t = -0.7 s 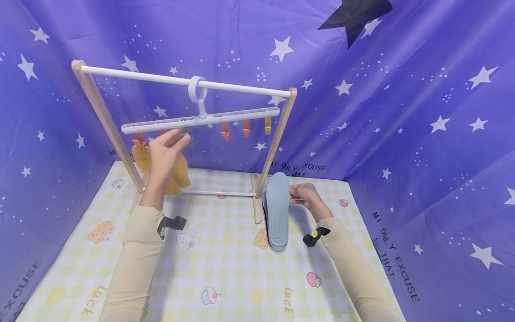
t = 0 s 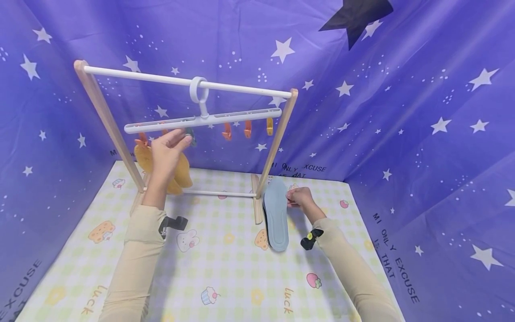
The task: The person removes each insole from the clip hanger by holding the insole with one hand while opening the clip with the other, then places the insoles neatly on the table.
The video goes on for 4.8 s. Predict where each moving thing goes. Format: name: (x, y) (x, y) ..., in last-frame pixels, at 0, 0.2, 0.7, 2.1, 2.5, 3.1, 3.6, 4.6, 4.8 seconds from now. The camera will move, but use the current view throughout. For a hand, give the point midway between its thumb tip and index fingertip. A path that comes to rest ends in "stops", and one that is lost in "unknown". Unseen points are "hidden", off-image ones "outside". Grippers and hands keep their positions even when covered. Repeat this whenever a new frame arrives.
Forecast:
light blue insole: (276, 215) (276, 215) (276, 217) (275, 218) (276, 219) (275, 219) (274, 220) (265, 220) (265, 220)
left hand: (194, 133) (194, 133) (194, 133) (194, 133) (194, 133) (195, 133) (195, 133) (173, 132) (161, 132)
right hand: (293, 197) (293, 198) (292, 200) (290, 203) (291, 204) (292, 204) (292, 205) (282, 195) (276, 193)

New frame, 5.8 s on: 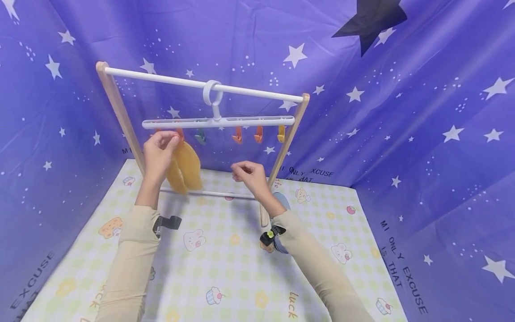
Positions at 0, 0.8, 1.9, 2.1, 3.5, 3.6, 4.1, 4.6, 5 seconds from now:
right hand: (238, 167) (210, 157) (200, 157) stops

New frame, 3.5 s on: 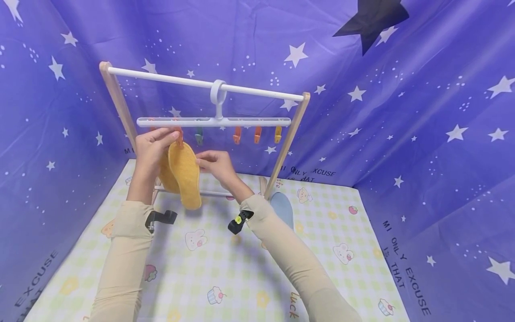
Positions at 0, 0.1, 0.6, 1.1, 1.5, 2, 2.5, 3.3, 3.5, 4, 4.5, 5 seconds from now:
yellow insole: (185, 174) (185, 174) (185, 174) (186, 175) (187, 175) (187, 175) (188, 175) (199, 177) (202, 176) (220, 177) (247, 179) (266, 185)
right hand: (201, 159) (201, 159) (201, 160) (202, 160) (202, 159) (202, 159) (204, 159) (214, 160) (219, 160) (239, 160) (266, 163) (286, 170)

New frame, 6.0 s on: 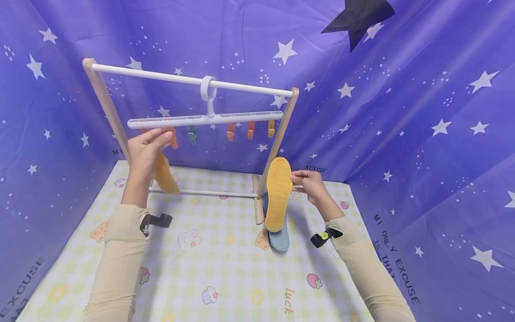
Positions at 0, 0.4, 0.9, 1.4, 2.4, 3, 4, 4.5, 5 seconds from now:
yellow insole: (278, 194) (280, 200) (281, 208) (279, 211) (277, 213) (275, 214) (275, 216) stops
right hand: (297, 177) (298, 183) (294, 189) (293, 191) (290, 196) (290, 198) (290, 200) stops

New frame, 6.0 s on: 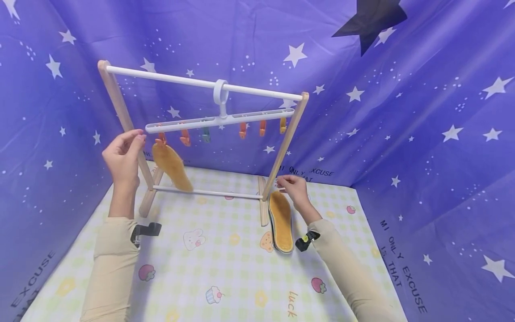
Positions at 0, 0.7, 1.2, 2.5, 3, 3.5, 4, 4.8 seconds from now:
left hand: (148, 132) (165, 139) (164, 138) (162, 135) stops
right hand: (285, 178) (272, 154) (227, 152) (184, 160) (182, 163) stops

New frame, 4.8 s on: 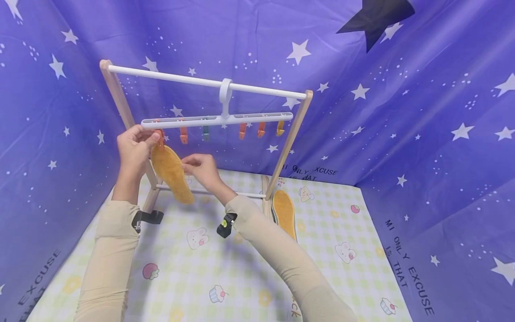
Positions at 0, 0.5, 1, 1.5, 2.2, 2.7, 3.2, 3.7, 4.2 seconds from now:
yellow insole: (171, 172) (179, 173) (199, 165) (235, 163) (287, 173) (293, 194) (286, 212) (285, 215) (285, 217)
right hand: (187, 165) (195, 164) (219, 157) (256, 155) (309, 164) (312, 183) (301, 200) (300, 203) (300, 204)

